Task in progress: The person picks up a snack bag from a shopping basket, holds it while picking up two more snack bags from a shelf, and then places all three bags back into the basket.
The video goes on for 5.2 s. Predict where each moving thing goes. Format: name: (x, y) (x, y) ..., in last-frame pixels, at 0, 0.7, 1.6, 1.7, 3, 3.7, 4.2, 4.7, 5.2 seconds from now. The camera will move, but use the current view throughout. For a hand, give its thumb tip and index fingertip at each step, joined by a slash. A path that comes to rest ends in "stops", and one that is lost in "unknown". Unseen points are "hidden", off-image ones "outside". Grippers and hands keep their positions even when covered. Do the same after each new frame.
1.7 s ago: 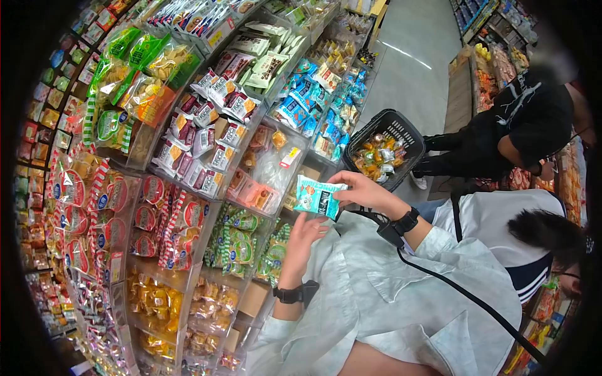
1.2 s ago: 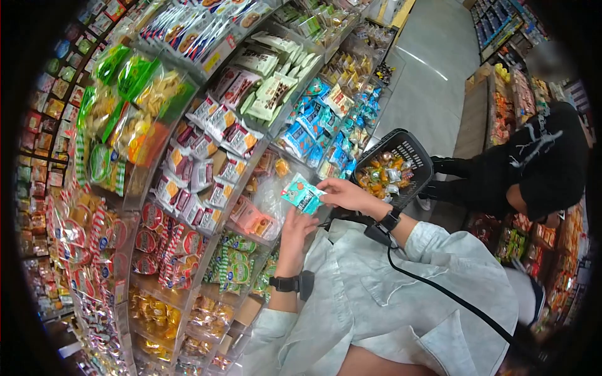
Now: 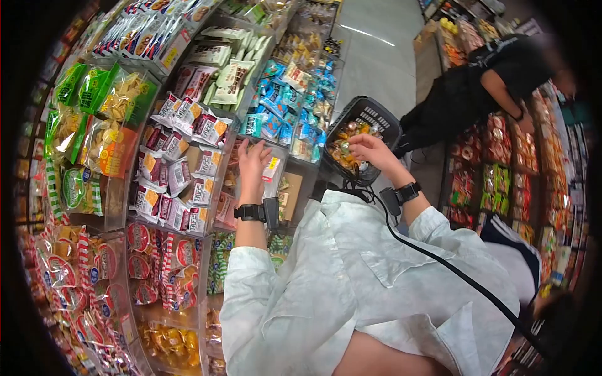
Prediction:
yellow wrapped cake: hidden hidden hidden hidden (363, 139) (350, 107) (287, 217) (286, 246) (288, 265)
yellow wrapped cake: hidden hidden hidden hidden (362, 139) (365, 113) (324, 237) (317, 264) (321, 279)
yellow and white pie packet: hidden (370, 159) (370, 159) (370, 159) hidden hidden hidden hidden (315, 218)
left hand: (260, 144)/(248, 139) (306, 167)/(307, 166) (339, 151)/(338, 153) (340, 150)/(339, 153) (334, 154)/(334, 157) (319, 172)/(317, 169) (304, 248)/(261, 235) (300, 261)/(286, 252) (302, 284)/(292, 276)
right hand: (353, 147)/(349, 143) (373, 147)/(371, 147) (357, 140)/(360, 132) (354, 142)/(356, 132) (360, 142)/(365, 138) (366, 120)/(363, 100) (344, 247)/(301, 223) (339, 269)/(286, 250) (344, 280)/(295, 276)

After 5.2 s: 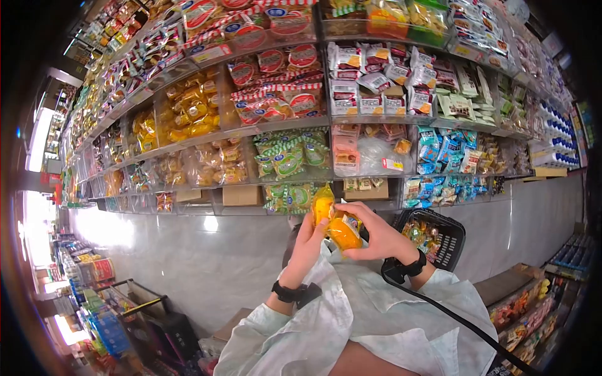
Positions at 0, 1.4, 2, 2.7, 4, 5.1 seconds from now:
yellow wrapped cake: (324, 204) (216, 126) stops
yellow wrapped cake: (343, 233) (204, 157) (229, 183) (233, 191) (190, 144) (230, 175)
yellow and white pie packet: (352, 222) (180, 149) (214, 176) (247, 193) (180, 165) (231, 176)
left hand: (324, 219)/(325, 209) (168, 117)/(183, 116) (211, 193)/(222, 177) (219, 189)/(216, 169) (159, 152)/(164, 145) (213, 181)/(216, 167)
right hand: (348, 255)/(338, 207) (185, 175)/(181, 136) (205, 199)/(207, 160) (237, 204)/(239, 182) (177, 174)/(177, 146) (222, 180)/(228, 167)

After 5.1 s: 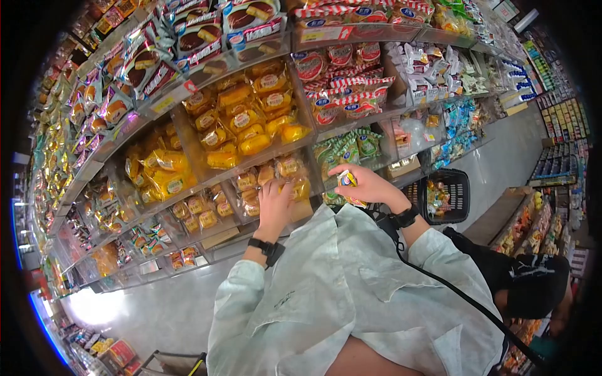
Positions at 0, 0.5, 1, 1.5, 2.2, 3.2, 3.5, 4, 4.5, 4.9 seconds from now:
yellow wrapped cake: (298, 190) (271, 122) (285, 117) stops
yellow and white pie packet: (349, 183) (374, 179) (391, 177) (389, 200) (388, 213) (339, 235) (311, 248) (278, 258) (268, 260) (279, 268)
left hand: (289, 202)/(292, 183) (280, 135)/(263, 105) (298, 142)/(289, 129) (266, 134)/(252, 128) (291, 168)/(283, 148) (344, 257)/(339, 252) (304, 270)/(302, 266) (253, 274)/(255, 273) (251, 279)/(258, 285) (262, 281)/(277, 281)
right hand: (338, 191)/(333, 175) (374, 178)/(366, 164) (391, 171)/(386, 159) (382, 195)/(380, 182) (398, 223)/(391, 191) (366, 249)/(369, 236) (330, 268)/(340, 258) (281, 286)/(291, 278) (280, 273)/(284, 263) (289, 270)/(271, 253)

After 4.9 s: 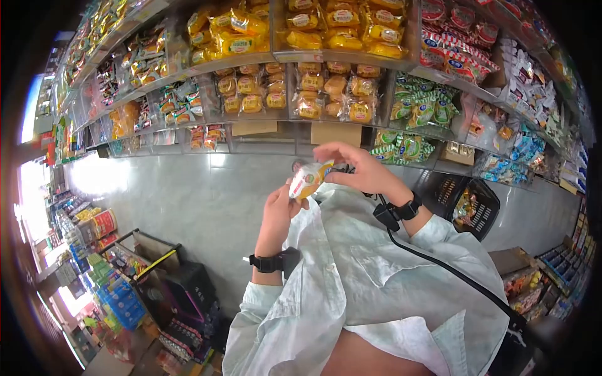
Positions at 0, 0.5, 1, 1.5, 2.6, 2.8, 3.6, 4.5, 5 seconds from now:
yellow and white pie packet: (309, 179) (306, 179) (203, 188) (177, 175) (161, 53) (161, 53) hidden hidden hidden
left hand: (287, 182)/(303, 190) (274, 178)/(289, 187) (176, 210)/(186, 208) (154, 193)/(158, 185) (144, 129)/(152, 115) (158, 140)/(166, 134) (233, 194)/(241, 191) (428, 200)/(428, 198) (476, 175)/(473, 174)
right hand: (327, 181)/(317, 154) (309, 178)/(314, 174) (188, 209)/(193, 188) (160, 183)/(158, 169) (159, 122)/(167, 105) (180, 159)/(187, 148) (287, 246)/(295, 238) (444, 270)/(448, 264) (498, 239)/(497, 235)

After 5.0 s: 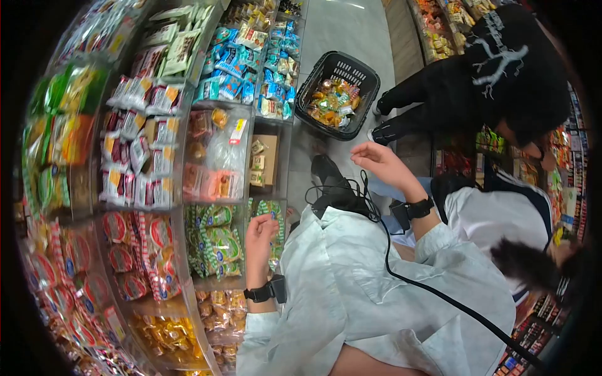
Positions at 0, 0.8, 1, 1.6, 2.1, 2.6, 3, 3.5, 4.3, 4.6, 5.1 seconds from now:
yellow wrapped cake: hidden (343, 89) (343, 89) (343, 89) (343, 89) (344, 84) (350, 55) (296, 74) (261, 180) (266, 201) (251, 259)
green-striped snack bag with white label: hidden hidden hidden hidden hidden (335, 89) (339, 61) (290, 114) (280, 213) (295, 231) (285, 306)
green-striped snack bag with green logo: hidden hidden hidden hidden hidden hidden hidden (305, 130) (303, 209) (312, 222) (299, 291)
left hand: (269, 220)/(271, 216) (285, 110)/(284, 113) (301, 120)/(301, 123) (309, 140)/(308, 144) (311, 137)/(311, 141) (304, 121)/(304, 124) (297, 122)/(296, 125) (268, 169)/(252, 154) (300, 221)/(264, 212) (313, 236)/(272, 231) (299, 310)/(268, 290)
right hand: (357, 160)/(353, 153) (343, 103)/(344, 103) (334, 101)/(335, 99) (319, 105)/(323, 91) (329, 104)/(331, 94) (340, 88)/(344, 81) (344, 63)/(347, 53) (303, 118)/(284, 83) (295, 205)/(248, 188) (280, 206)/(262, 209) (265, 290)/(248, 276)

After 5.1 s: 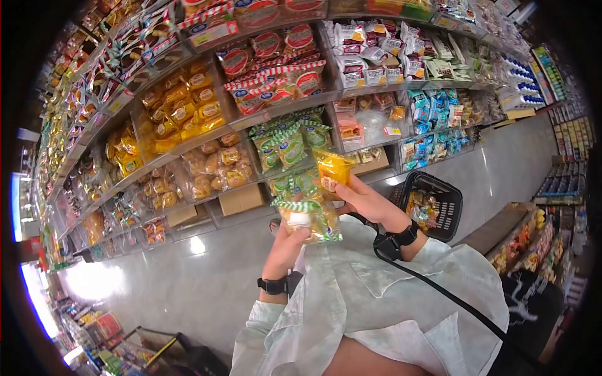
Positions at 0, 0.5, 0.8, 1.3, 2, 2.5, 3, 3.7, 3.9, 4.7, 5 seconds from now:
yellow wrapped cake: (333, 170) (267, 180) (262, 174) (255, 219) (171, 126) stops
green-striped snack bag with white label: (296, 217) (206, 249) (199, 258) (199, 254) (128, 167) (168, 213) (176, 231) (204, 245) (189, 246) (179, 224) (187, 214)
green-striped snack bag with green logo: (322, 224) (222, 243) (214, 246) (214, 239) (138, 160) (177, 210) (206, 219) (244, 238) (230, 242) (201, 225) (211, 218)
left hand: (309, 230)/(300, 197) (201, 259)/(218, 222) (199, 268)/(203, 229) (196, 264)/(202, 225) (125, 177)/(135, 151) (163, 222)/(175, 196) (177, 242)/(186, 210) (216, 253)/(210, 232) (200, 255)/(194, 227) (180, 234)/(186, 215) (187, 226)/(194, 206)
right hand: (334, 186)/(324, 170) (256, 189)/(248, 182) (255, 172)/(252, 177) (244, 210)/(243, 206) (169, 133)/(179, 123) (185, 209)/(190, 196) (212, 215)/(210, 194) (264, 238)/(265, 222) (250, 246)/(247, 226) (217, 240)/(219, 222) (249, 234)/(251, 218)

